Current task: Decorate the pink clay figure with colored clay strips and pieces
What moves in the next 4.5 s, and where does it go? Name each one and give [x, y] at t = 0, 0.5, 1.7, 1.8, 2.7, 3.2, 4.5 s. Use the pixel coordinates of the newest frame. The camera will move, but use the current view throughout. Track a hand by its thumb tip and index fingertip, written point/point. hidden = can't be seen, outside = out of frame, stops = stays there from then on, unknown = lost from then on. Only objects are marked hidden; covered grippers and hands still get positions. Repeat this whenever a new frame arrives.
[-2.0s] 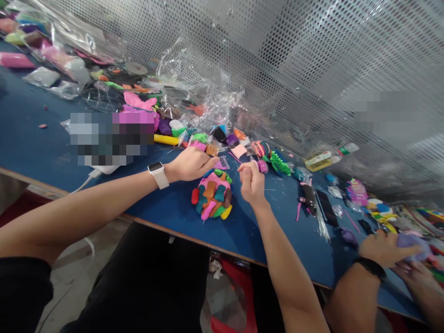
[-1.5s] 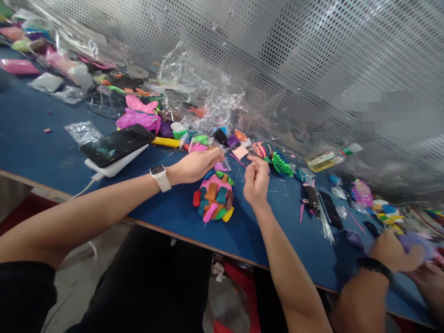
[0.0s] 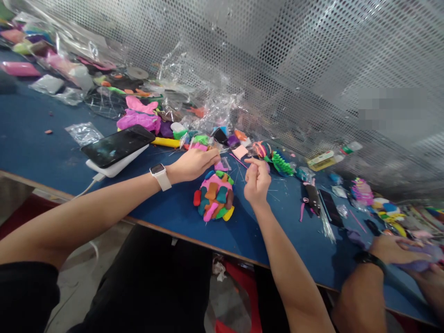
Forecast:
left hand: [218, 158]/[211, 165] [220, 161]/[207, 170] [215, 164]/[217, 163] [211, 161]/[220, 156] [218, 156]/[212, 162] [217, 154]/[211, 162] [214, 157]/[221, 154]
right hand: [254, 165]/[243, 162] [254, 167]/[241, 166] [245, 167]/[243, 160] [249, 166]/[248, 156] unknown

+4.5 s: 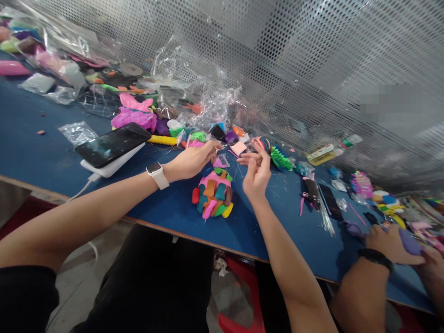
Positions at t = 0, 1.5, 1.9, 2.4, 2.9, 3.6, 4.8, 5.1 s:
left hand: [212, 154]/[219, 151] [212, 160]/[218, 154] [215, 158]/[213, 162] [216, 159]/[213, 165] [216, 160]/[214, 164] [212, 159]/[216, 162] [214, 160]/[218, 161] [216, 160]/[213, 165]
right hand: [253, 159]/[251, 148] [248, 161]/[239, 156] [246, 165]/[241, 180] [246, 166]/[247, 184] [243, 163]/[236, 173] [244, 164]/[243, 180] stops

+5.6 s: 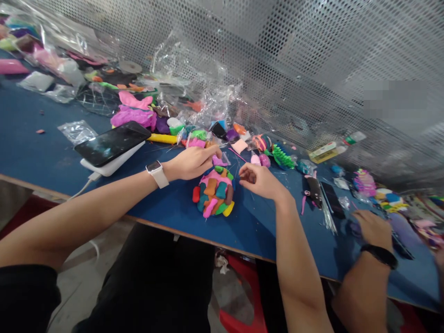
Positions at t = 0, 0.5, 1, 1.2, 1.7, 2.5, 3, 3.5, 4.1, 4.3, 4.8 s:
small brown clay lump: [243, 176] [240, 185] stops
small brown clay strip: hidden hidden hidden hidden hidden [230, 168] [230, 167] [227, 155] [219, 150] [219, 151] [221, 155]
left hand: [210, 159]/[218, 159] [213, 162]/[217, 162] [215, 163]/[218, 162] [209, 161]/[221, 153] [228, 170]/[220, 173] [225, 171]/[232, 164] [224, 167]/[225, 166] [220, 154]/[222, 155] [219, 152]/[219, 152] [219, 154]/[220, 154] [220, 158]/[220, 157]
right hand: [239, 183]/[239, 176] [236, 192]/[242, 188] [243, 184]/[242, 186] [241, 168]/[238, 169] [221, 173]/[223, 162] [231, 172]/[231, 166] [229, 174]/[237, 160] [199, 250]/[206, 250] [211, 242]/[216, 246] [214, 232]/[217, 232] outside/[182, 314]

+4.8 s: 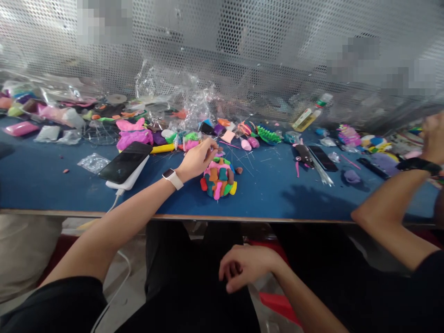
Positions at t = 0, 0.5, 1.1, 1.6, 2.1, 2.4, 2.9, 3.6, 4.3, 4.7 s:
left hand: [215, 150]/[215, 150] [211, 148]/[211, 145] [212, 149]/[216, 142] [214, 152]/[214, 149] [216, 154]/[215, 151] [216, 154]/[218, 147] [215, 157]/[220, 154] stops
right hand: [230, 300]/[223, 285] [214, 149]/[212, 146] [218, 144]/[225, 138] [213, 151]/[216, 141] [212, 154]/[213, 140] [212, 152]/[213, 137] [210, 159]/[210, 138] [215, 158]/[213, 138] [212, 160]/[210, 140] [212, 159]/[209, 140]

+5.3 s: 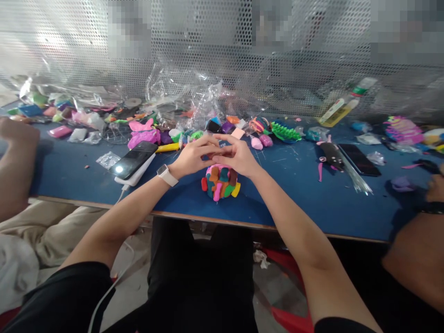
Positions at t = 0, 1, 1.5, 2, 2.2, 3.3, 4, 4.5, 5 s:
small brown clay strip: [212, 155] hidden hidden hidden hidden [216, 149] [217, 147] [219, 142] [218, 142]
left hand: [220, 160]/[223, 153] [221, 163]/[223, 154] [220, 161]/[225, 153] [218, 156]/[220, 151] [218, 155]/[219, 152] [218, 154]/[219, 148] [217, 152]/[218, 147] [218, 145]/[218, 139] [219, 145]/[217, 145]
right hand: [211, 159]/[210, 137] [211, 159]/[212, 137] [210, 160]/[211, 139] [212, 156]/[213, 137] [212, 155]/[213, 138] [213, 151]/[215, 135] [214, 149]/[216, 135] [219, 142]/[222, 136] [216, 146]/[220, 140]

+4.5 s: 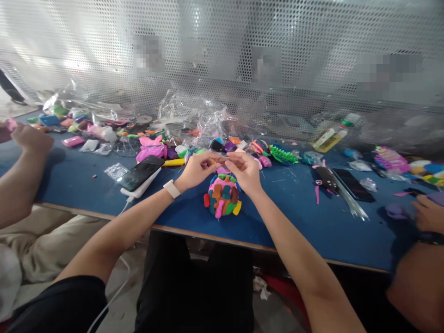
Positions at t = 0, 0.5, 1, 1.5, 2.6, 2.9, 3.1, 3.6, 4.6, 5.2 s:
small brown clay strip: [223, 161] [222, 161] [221, 163] [219, 165] [221, 165] [222, 168] [222, 169] [220, 166] [221, 171] [221, 171]
left hand: [221, 163]/[222, 158] [223, 164]/[221, 164] [222, 165]/[219, 165] [221, 167]/[217, 174] [223, 171]/[222, 175] [224, 173]/[222, 175] [225, 175]/[222, 176] [220, 165]/[221, 170] [222, 173]/[218, 180] [222, 170]/[219, 175]
right hand: [224, 161]/[226, 155] [220, 165]/[224, 158] [220, 166]/[222, 160] [217, 173]/[223, 157] [219, 170]/[217, 157] [219, 170]/[217, 157] [218, 172]/[214, 160] [219, 170]/[221, 155] [217, 179]/[218, 168] [215, 175]/[216, 168]

